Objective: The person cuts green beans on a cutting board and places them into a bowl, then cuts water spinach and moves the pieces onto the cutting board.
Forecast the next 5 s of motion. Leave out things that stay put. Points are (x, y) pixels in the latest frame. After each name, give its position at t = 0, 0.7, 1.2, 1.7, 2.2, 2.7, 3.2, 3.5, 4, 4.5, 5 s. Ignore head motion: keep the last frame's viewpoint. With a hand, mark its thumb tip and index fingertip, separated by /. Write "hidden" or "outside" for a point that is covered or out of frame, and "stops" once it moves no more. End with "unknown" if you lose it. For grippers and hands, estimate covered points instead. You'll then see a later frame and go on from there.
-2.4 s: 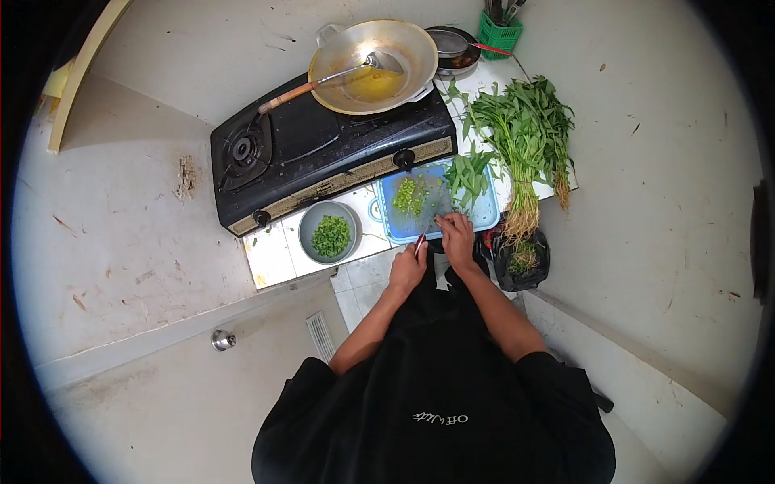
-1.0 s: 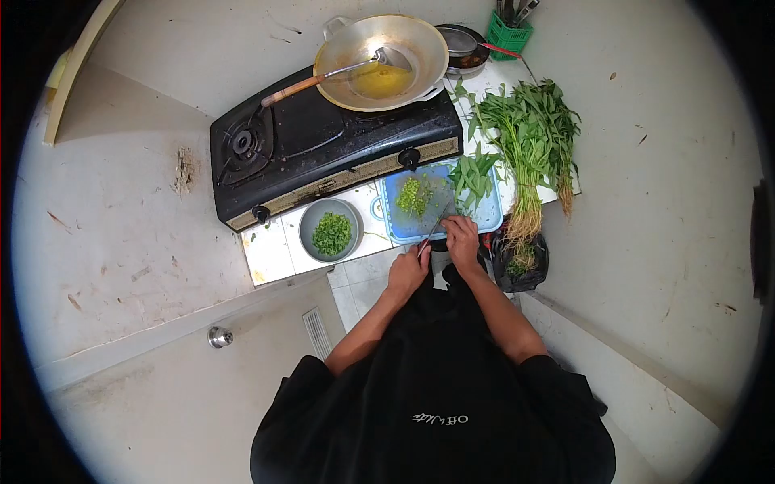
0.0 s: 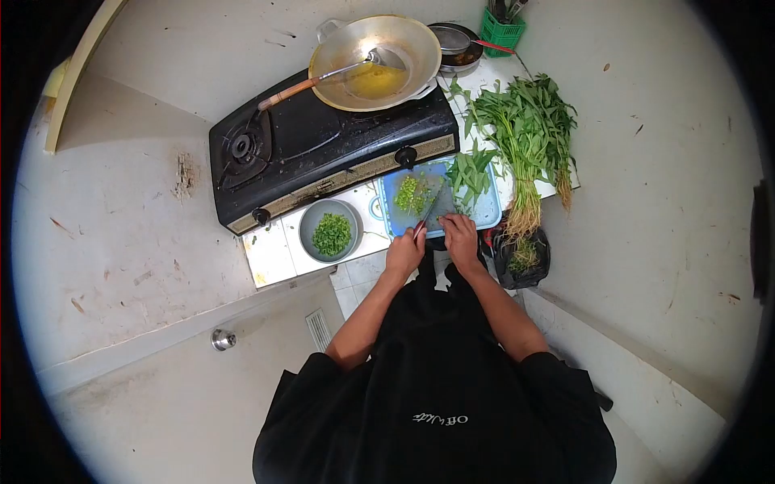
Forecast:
red-handled kitchen knife: (427, 213) (428, 232) (438, 219) (434, 217) (431, 234) (442, 214) (434, 217) (426, 224) (433, 234) (428, 222) (398, 212)
left hand: (423, 227)/(413, 232) (427, 246)/(418, 252) (435, 232)/(424, 237) (428, 233)/(416, 240) (429, 246)/(419, 251) (440, 226)/(429, 232) (431, 232)/(419, 238) (426, 237)/(416, 245) (432, 247)/(422, 252) (427, 238)/(415, 245) (400, 227)/(393, 237)
right hand: (447, 226)/(441, 216) (441, 226)/(441, 216) (440, 227)/(442, 217) (443, 226)/(442, 216) (442, 227)/(443, 216) (442, 228)/(443, 219) (443, 226)/(443, 217) (442, 227)/(443, 217) (444, 227)/(444, 218) (444, 226)/(445, 219) (432, 195)/(435, 178)

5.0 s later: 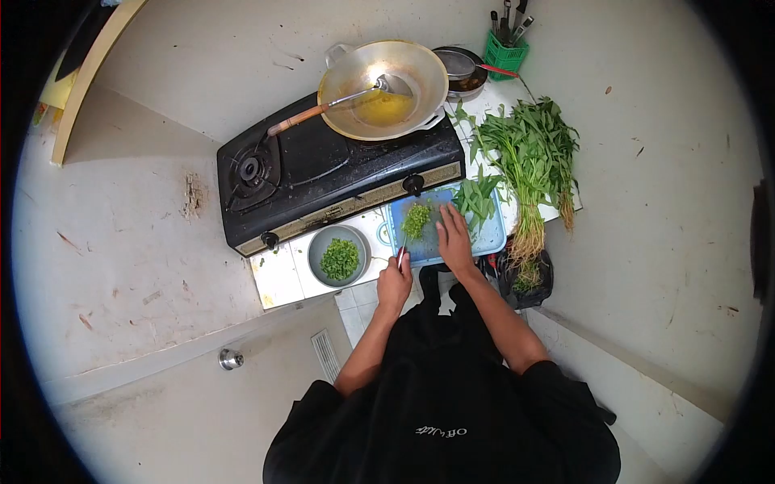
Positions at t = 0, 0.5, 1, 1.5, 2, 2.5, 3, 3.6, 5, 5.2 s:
red-handled kitchen knife: (406, 238) (412, 237) (408, 233) (404, 237) (420, 242) (405, 245) (410, 242) (370, 244) (350, 262) (383, 251)
gray bowl: (339, 255) (339, 255) (339, 255) (339, 255) (339, 255) (339, 255) (339, 255) (339, 255) (353, 243) (355, 243)
pile of chopped green beans: (417, 220) (416, 226) (418, 224) (420, 225) (423, 230) hidden hidden (429, 218) (350, 244) (350, 246)
left hand: (408, 254)/(400, 263) (413, 255)/(404, 264) (408, 249)/(398, 257) (403, 255)/(394, 262) (424, 258)/(423, 266) (406, 267)/(401, 276) (409, 266)/(402, 273) (375, 265)/(367, 265) (362, 276)/(362, 275) (386, 274)/(385, 271)
right hand: (439, 222)/(442, 205) (420, 218)/(424, 199) (423, 215)/(426, 200) (429, 216)/(433, 199) (423, 227)/(418, 210) (415, 238)/(409, 218) (430, 233)/(415, 219) (432, 207)/(426, 201) (351, 243)/(345, 237) (396, 214)/(393, 211)

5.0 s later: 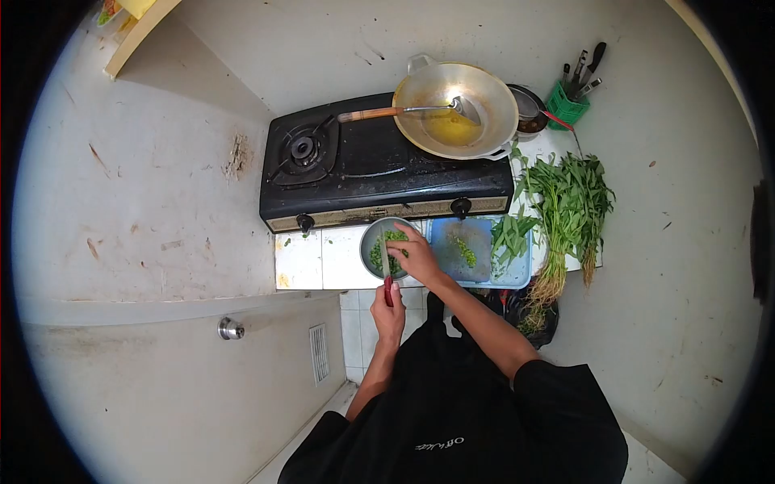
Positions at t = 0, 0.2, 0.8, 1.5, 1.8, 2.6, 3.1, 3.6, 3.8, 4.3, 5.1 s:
red-handled kitchen knife: (385, 265) (420, 263) (459, 266) (435, 262) (435, 260) (434, 257) (374, 263) (389, 264) (404, 257) (446, 258) (441, 260)
left hand: (394, 282)/(393, 281) (418, 286)/(416, 282) (453, 282)/(443, 283) (430, 281)/(426, 288) (431, 280)/(426, 287) (427, 279)/(423, 285) (382, 283)/(390, 292) (394, 281)/(398, 289) (406, 278)/(407, 280) (445, 277)/(436, 283) (437, 283)/(427, 286)
right hand: (391, 248)/(387, 240) (441, 231)/(439, 228) (498, 246)/(494, 241) (443, 252)/(448, 233) (453, 261)/(446, 246) (472, 228)/(469, 217) (383, 250)/(378, 241) (394, 256)/(387, 251) (412, 252)/(406, 247) (453, 254)/(466, 231) (467, 247)/(467, 228)

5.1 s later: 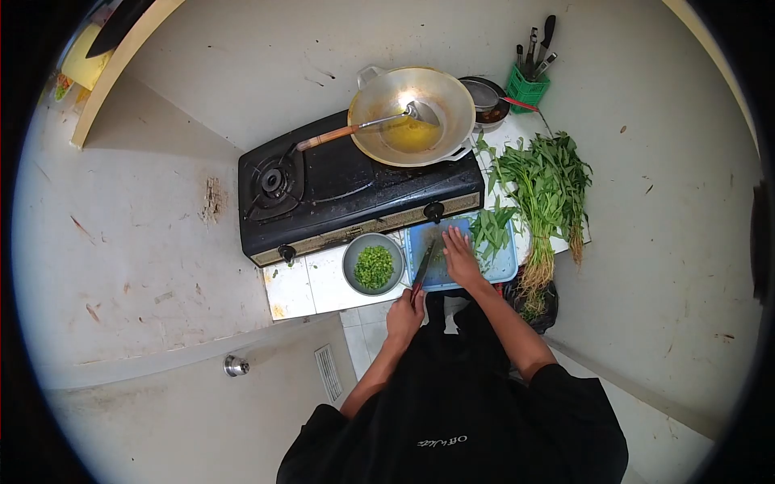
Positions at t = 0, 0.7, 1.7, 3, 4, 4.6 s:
red-handled kitchen knife: (423, 267) (413, 272) (420, 267) (448, 263) (439, 267) (449, 270)
left hand: (422, 290)/(413, 295) (414, 292)/(407, 300) (418, 296)/(412, 301) (445, 281)/(435, 289) (439, 288)/(431, 294) (447, 291)/(438, 296)
right hand: (447, 249)/(444, 230) (448, 267)/(432, 255) (381, 265)/(372, 256) (489, 242)/(490, 236) (503, 238)/(510, 232) (497, 216)/(510, 212)

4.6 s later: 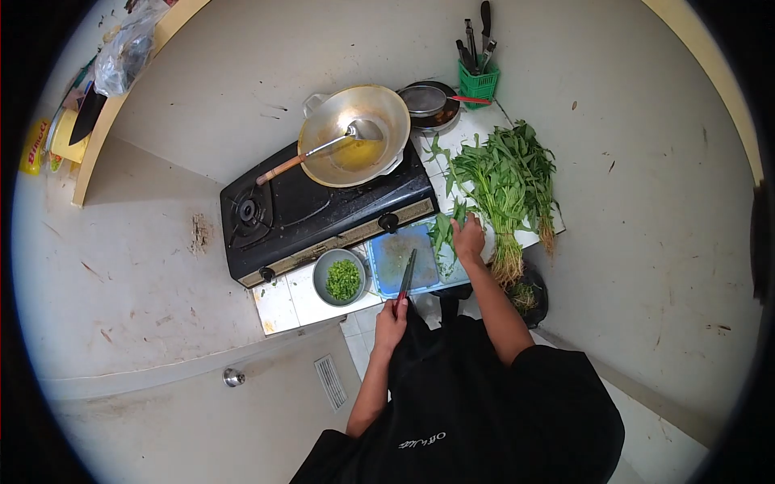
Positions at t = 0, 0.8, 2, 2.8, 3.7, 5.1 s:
red-handled kitchen knife: (407, 277) (407, 279) (407, 278) (380, 284) (397, 285) (384, 286)
small bunch of water spinach leaves: (459, 215) (458, 216) (459, 213) (403, 258) (400, 263) (405, 264)
left hand: (404, 298)/(400, 303) (405, 299)/(401, 305) (405, 299)/(401, 304) (385, 304)/(384, 312) (395, 303)/(390, 306) (387, 304)/(387, 311)
right hand: (454, 218)/(468, 212) (456, 224)/(466, 214) (464, 217)/(465, 206) (414, 260)/(404, 252) (411, 258)/(410, 244) (416, 266)/(416, 261)

